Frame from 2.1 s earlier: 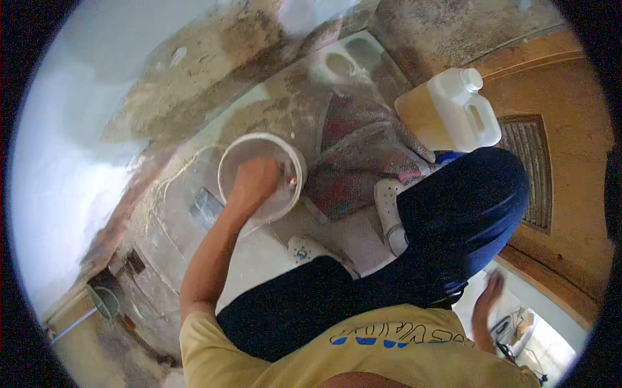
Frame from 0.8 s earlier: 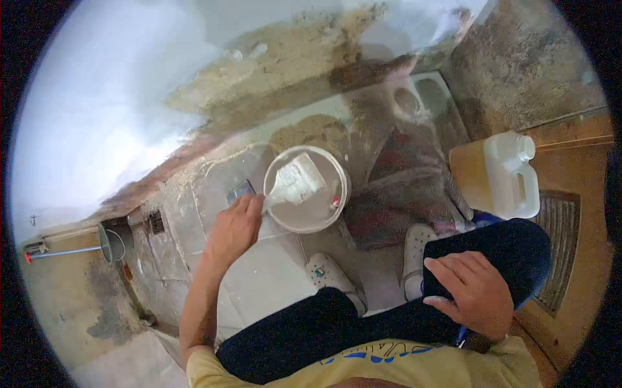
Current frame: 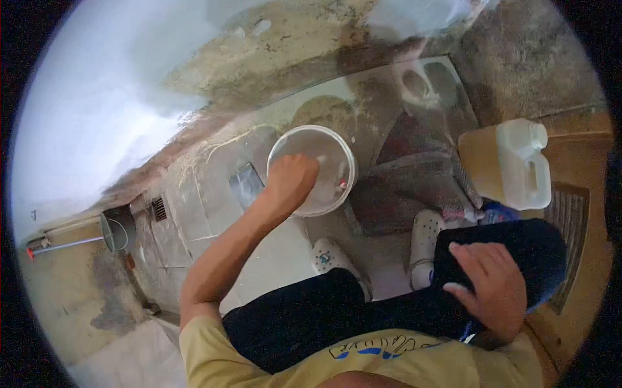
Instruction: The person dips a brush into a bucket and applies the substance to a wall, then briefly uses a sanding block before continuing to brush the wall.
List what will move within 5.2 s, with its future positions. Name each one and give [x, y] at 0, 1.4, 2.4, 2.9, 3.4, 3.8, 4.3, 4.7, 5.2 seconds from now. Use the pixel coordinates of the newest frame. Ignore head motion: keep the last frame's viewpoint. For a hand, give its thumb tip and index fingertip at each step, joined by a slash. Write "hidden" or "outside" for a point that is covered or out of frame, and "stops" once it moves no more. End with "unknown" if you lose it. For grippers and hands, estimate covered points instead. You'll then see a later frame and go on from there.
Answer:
wide paint brush coated in white: [318, 162] [313, 177] [314, 47] [376, 30] [244, 63] [334, 48] [257, 50] [307, 46] [254, 60]
left hand: [308, 171]/[304, 173] [295, 182]/[293, 181] [309, 70]/[302, 98] [369, 46]/[359, 56] [250, 82]/[253, 92] [324, 72]/[325, 94] [258, 71]/[269, 91] [298, 72]/[302, 96] [255, 80]/[259, 102]
right hand: [449, 289]/[457, 245] [454, 294]/[460, 251] [422, 333]/[419, 297] [390, 338]/[378, 305] [420, 324]/[411, 288] [424, 331]/[414, 296] [425, 324]/[414, 286] [418, 329]/[408, 294] [415, 324]/[405, 288]

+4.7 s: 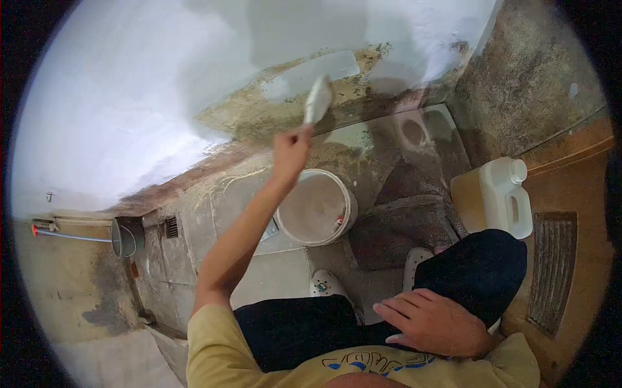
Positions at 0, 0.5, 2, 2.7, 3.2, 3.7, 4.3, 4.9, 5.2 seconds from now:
wide paint brush coated in white: [316, 103] [274, 110] [270, 109] [284, 113] [300, 103] [285, 118] [337, 83] [288, 113] [326, 84]
left hand: [308, 125]/[310, 144] [274, 127]/[276, 145] [271, 129]/[272, 147] [278, 128]/[282, 147] [297, 123]/[296, 140] [280, 134]/[282, 151] [331, 98]/[326, 117] [282, 132]/[282, 148] [319, 100]/[314, 119]
right hand: [393, 340]/[383, 307] [390, 335]/[381, 302] [390, 333]/[384, 299] [394, 330]/[389, 296] [398, 331]/[391, 295] [398, 331]/[391, 297] [389, 350]/[377, 315] [388, 344]/[377, 310] [390, 341]/[381, 304]

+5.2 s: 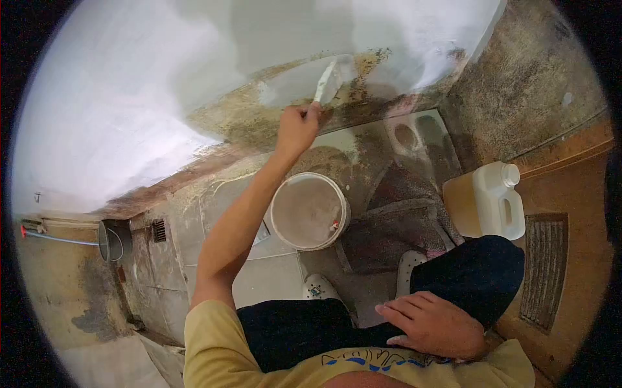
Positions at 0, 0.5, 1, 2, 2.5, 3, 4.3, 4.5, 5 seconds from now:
wide paint brush coated in white: [326, 86] [257, 124] [330, 80] [309, 85] [268, 168] [317, 211] [305, 209] [289, 203] [310, 164]
left hand: [318, 102]/[312, 121] [249, 141]/[255, 158] [322, 95]/[317, 114] [299, 103]/[299, 123] [248, 186]/[241, 191] [309, 209]/[307, 209] [287, 212]/[286, 207] [265, 211]/[257, 210] [294, 187]/[289, 193]
right hand: [394, 343]/[384, 307] [394, 336]/[380, 305] [411, 325]/[407, 290] [406, 329]/[401, 295] [401, 329]/[393, 299] [410, 324]/[408, 289] [411, 321]/[407, 288] [412, 323]/[407, 290] [411, 326]/[408, 293]

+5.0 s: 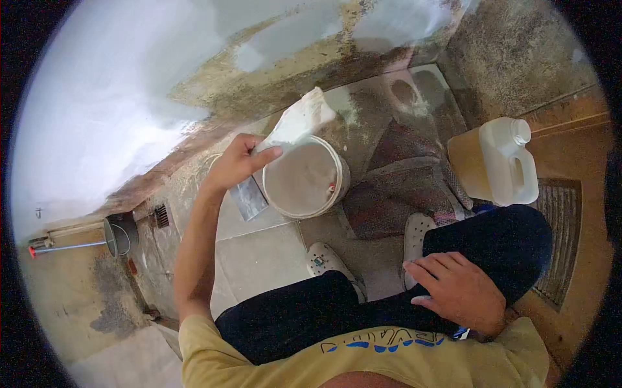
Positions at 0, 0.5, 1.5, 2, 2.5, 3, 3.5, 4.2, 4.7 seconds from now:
wide paint brush coated in white: [294, 124] [273, 117] [298, 55] [338, 56] [360, 46] [342, 58] [332, 58] [344, 47] [345, 47]
left hand: [279, 150]/[275, 158] [263, 155]/[254, 164] [294, 81]/[285, 101] [330, 74]/[319, 92] [351, 63]/[344, 70] [330, 72]/[321, 77] [324, 71]/[314, 79] [344, 53]/[342, 54] [351, 53]/[351, 53]
right hand: [416, 301]/[412, 264] [416, 303]/[409, 266] [400, 318]/[391, 285] [391, 329]/[372, 299] [361, 343]/[340, 324] [381, 348]/[359, 328] [390, 351]/[368, 331] [396, 349]/[375, 333] [392, 343]/[369, 323]

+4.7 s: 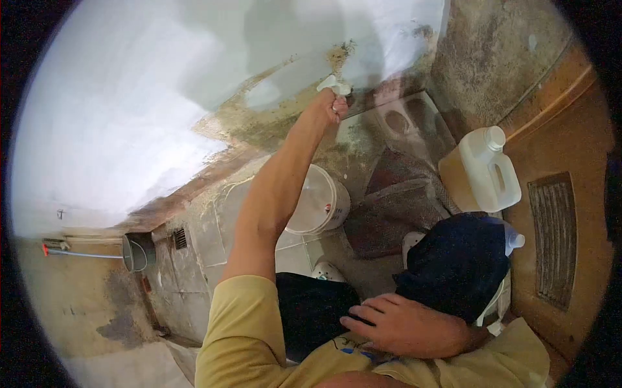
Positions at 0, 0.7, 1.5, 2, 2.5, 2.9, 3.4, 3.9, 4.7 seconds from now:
wide paint brush coated in white: [334, 87] [337, 114] [288, 106] [310, 111] [283, 116] [312, 110] [257, 131] [284, 169] [315, 187]
left hand: [340, 92]/[339, 92] [333, 123]/[327, 138] [281, 122]/[285, 137] [302, 126]/[304, 140] [280, 129]/[283, 145] [306, 123]/[302, 136] [252, 144]/[257, 157] [264, 172]/[250, 178] [312, 200]/[309, 201]
right hand: [373, 334]/[350, 313] [382, 332]/[359, 314] [388, 325]/[363, 306] [381, 326]/[359, 303] [379, 318]/[358, 291] [379, 316]/[359, 288] [383, 318]/[361, 290] [394, 315]/[376, 283] [390, 304]/[381, 274]

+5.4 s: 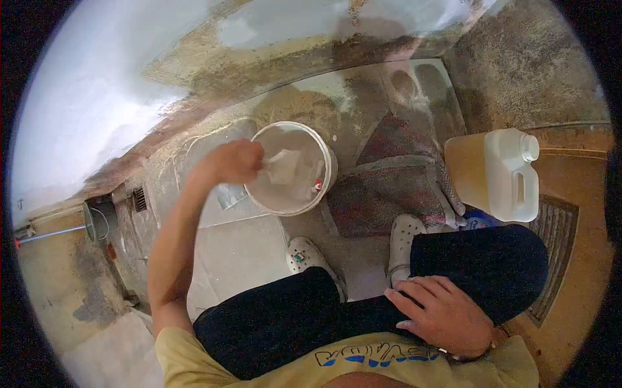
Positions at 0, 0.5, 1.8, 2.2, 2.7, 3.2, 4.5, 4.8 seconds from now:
wide paint brush coated in white: [279, 166] [263, 162] [232, 105] [210, 63] [201, 61] [191, 69] [178, 92] [174, 95]
left hand: [255, 166]/[253, 160] [231, 170]/[238, 170] [224, 129]/[217, 132] [204, 88]/[200, 104] [188, 83]/[183, 98] [183, 91]/[181, 109] [184, 121]/[195, 132] [176, 116]/[174, 120]

